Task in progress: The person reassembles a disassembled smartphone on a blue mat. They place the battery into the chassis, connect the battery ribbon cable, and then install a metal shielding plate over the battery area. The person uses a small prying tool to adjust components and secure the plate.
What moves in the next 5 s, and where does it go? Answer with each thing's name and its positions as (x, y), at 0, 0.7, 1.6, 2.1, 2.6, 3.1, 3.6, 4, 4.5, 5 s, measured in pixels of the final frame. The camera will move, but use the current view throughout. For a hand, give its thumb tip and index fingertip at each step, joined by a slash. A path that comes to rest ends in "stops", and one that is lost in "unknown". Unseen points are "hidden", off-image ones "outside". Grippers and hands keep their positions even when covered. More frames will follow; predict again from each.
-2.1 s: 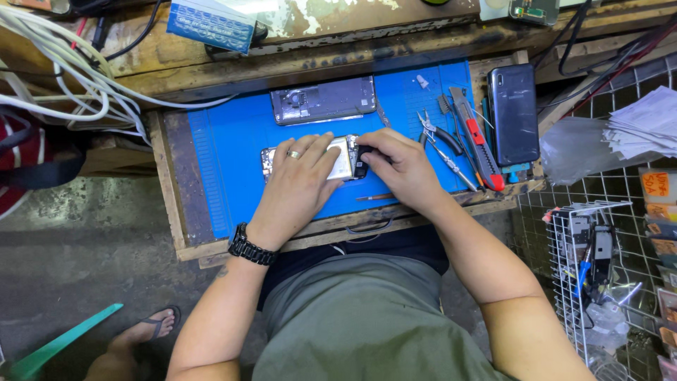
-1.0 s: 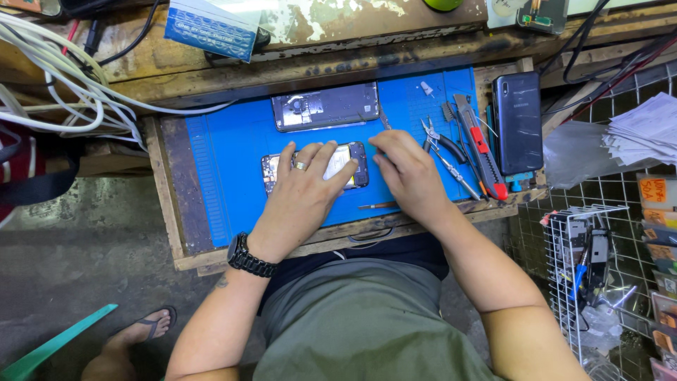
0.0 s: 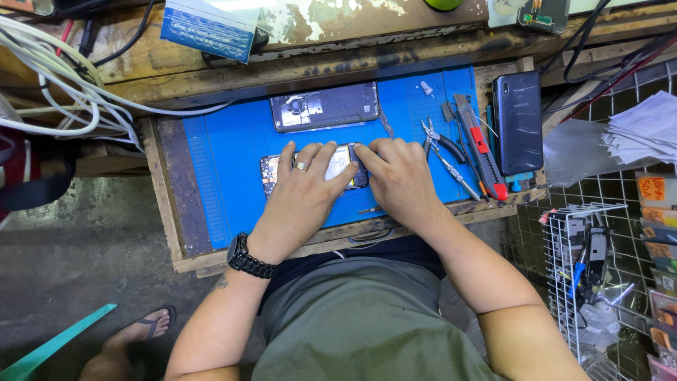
open smartphone chassis with battery: (314, 170) (314, 173) (316, 165) (316, 161) (315, 162) (316, 164) (317, 166) (315, 168) (316, 178) (313, 187)
small black cover plate: (360, 167) (359, 169) (359, 160) (359, 157) (359, 158) (360, 159) (361, 161) (359, 162) (362, 172) (360, 182)
left hand: (340, 188)/(351, 165) (336, 189)/(352, 167) (334, 182)/(352, 158) (335, 179)/(350, 155) (335, 179)/(350, 156) (340, 181)/(352, 158) (342, 182)/(351, 159) (343, 184)/(353, 157) (340, 186)/(355, 150) (346, 187)/(348, 167)
right hand: (370, 169)/(355, 147) (375, 168)/(357, 148) (371, 168)/(361, 149) (375, 161)/(361, 140) (372, 158)/(360, 142) (371, 156)/(361, 143) (375, 159)/(361, 144) (365, 165)/(362, 140) (363, 172)/(365, 146) (365, 186)/(365, 167)

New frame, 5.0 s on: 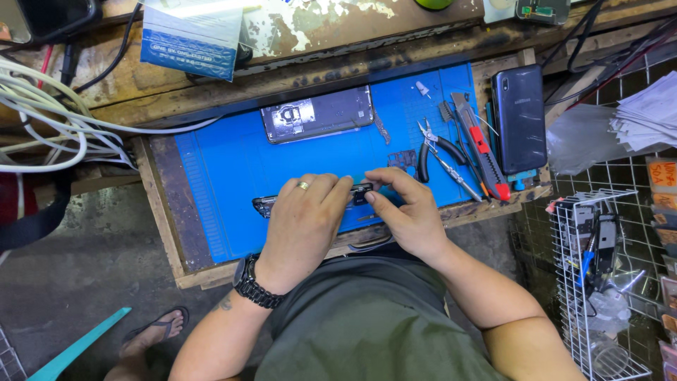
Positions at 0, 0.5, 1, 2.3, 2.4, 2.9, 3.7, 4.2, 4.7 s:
open smartphone chassis with battery: (313, 201) (321, 192) (311, 207) (355, 272) (356, 272) (361, 270) (363, 267) stops
small black cover plate: (363, 193) (359, 179) (354, 178) (361, 220) (361, 218) (364, 216) (366, 217) (382, 214) (374, 219)
left hand: (347, 201)/(348, 181) (336, 200)/(337, 178) (320, 198)/(319, 194) (344, 239)/(363, 211) (345, 238)/(364, 211) (350, 239)/(364, 207) (353, 239)/(364, 204) (363, 241)/(367, 205) (365, 244)/(372, 207)
right hand: (368, 196)/(368, 176) (361, 187)/(357, 172) (354, 188)/(345, 173) (357, 229)/(351, 219) (358, 229)/(353, 219) (362, 227)/(357, 209) (373, 227)/(372, 208) (401, 222)/(389, 207) (375, 232)/(373, 211)

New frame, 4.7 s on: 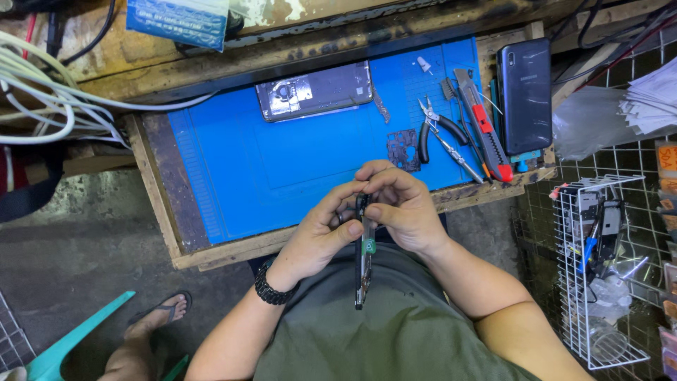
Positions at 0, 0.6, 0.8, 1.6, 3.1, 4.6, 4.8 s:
open smartphone chassis with battery: (364, 251) (358, 249) (359, 248) (339, 254) (349, 249) (358, 244) (359, 245)
small black cover plate: (370, 200) (385, 193) (367, 198) hidden (377, 192) hidden hidden
left hand: (360, 225)/(369, 187) (348, 222)/(368, 187) (345, 221)/(367, 185) (323, 203)/(368, 191) (327, 208)/(363, 182) (340, 228)/(354, 186) (342, 228)/(357, 188)
right hand: (371, 213)/(370, 191) (393, 192)/(390, 184) (378, 200)/(370, 190) (357, 203)/(350, 191) (377, 204)/(374, 185) (370, 236)/(353, 210) (370, 235)/(354, 212)

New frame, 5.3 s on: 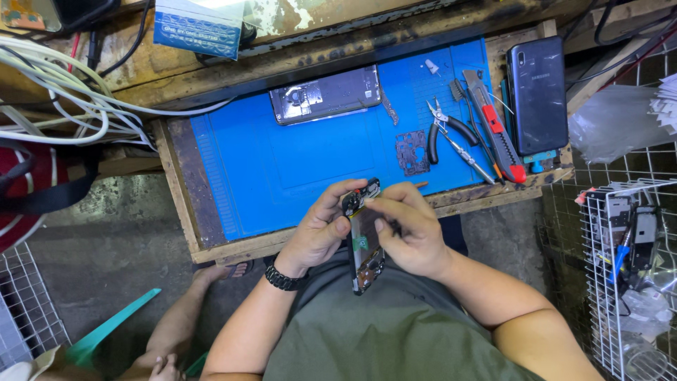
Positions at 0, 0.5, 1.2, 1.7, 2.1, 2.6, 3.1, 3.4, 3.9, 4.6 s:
small black cover plate: (392, 226) (383, 237) (384, 236) (387, 228) (380, 249) (383, 246) (387, 224) (388, 222) (386, 239) (395, 235)
right hand: (377, 222)/(369, 201) (362, 224)/(356, 211) (363, 223)/(360, 211) (364, 220)/(361, 209) (370, 224)/(355, 209) (376, 224)/(359, 208) (364, 222)/(361, 208) (362, 220)/(362, 211) (362, 220)/(357, 211) (370, 219)/(368, 206)

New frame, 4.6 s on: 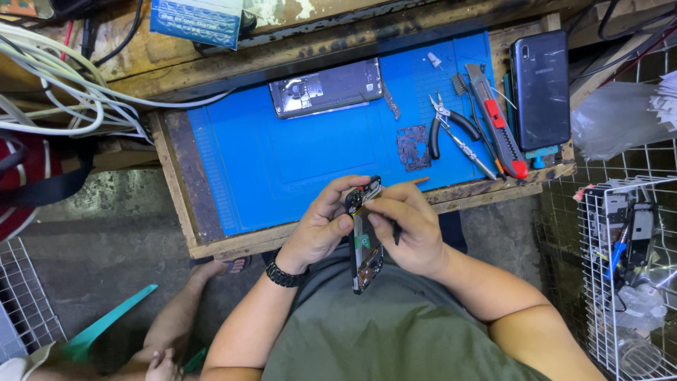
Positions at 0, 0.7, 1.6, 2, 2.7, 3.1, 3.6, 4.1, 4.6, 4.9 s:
open smartphone chassis with battery: (366, 235) (365, 236) (364, 247) (361, 249) (361, 249) (363, 246) stops
small black cover plate: (397, 232) (382, 246) (381, 200) (385, 199) (383, 196) (381, 196) (382, 195) (385, 193) stops
left hand: (348, 222)/(365, 180) (348, 221)/(364, 179) (349, 226)/(368, 190) (348, 225)/(371, 196) (347, 223)/(371, 195) (342, 220)/(366, 187) stops
right hand: (371, 216)/(370, 202) (376, 223)/(358, 202) (372, 215)/(360, 188) (368, 211)/(355, 197) (367, 209)/(353, 194) (365, 204)/(350, 189) (364, 207)/(351, 193) stops

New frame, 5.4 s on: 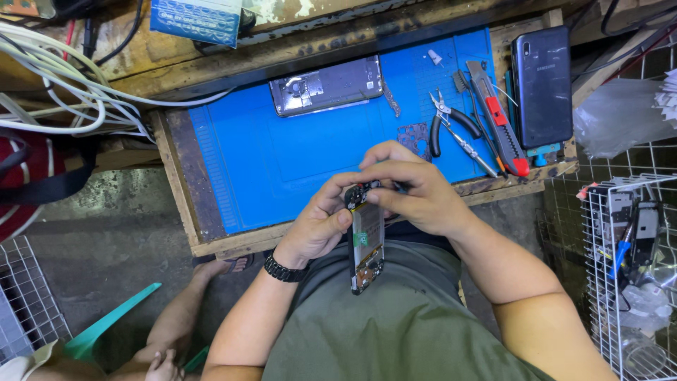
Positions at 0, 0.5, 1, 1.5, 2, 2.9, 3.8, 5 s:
open smartphone chassis with battery: (366, 237) (345, 230) (326, 173) (322, 167) (318, 165) (318, 168) (320, 164) (320, 160)
small black cover plate: (398, 187) (400, 185) (395, 168) (384, 171) (390, 160) (382, 147) (400, 166) hidden
left hand: (344, 215)/(367, 179) (336, 188)/(367, 182) (323, 181)/(318, 147) (326, 172)/(326, 141) (333, 172)/(334, 150) (334, 174)/(352, 148) (330, 173)/(348, 148) (336, 169)/(355, 137)
right hand: (373, 195)/(361, 181) (383, 192)/(372, 174) (373, 167)/(370, 157) (368, 170)/(376, 150) (372, 165)/(363, 150) (371, 159)/(355, 148) (385, 164)/(377, 156) (375, 179)/(363, 149)

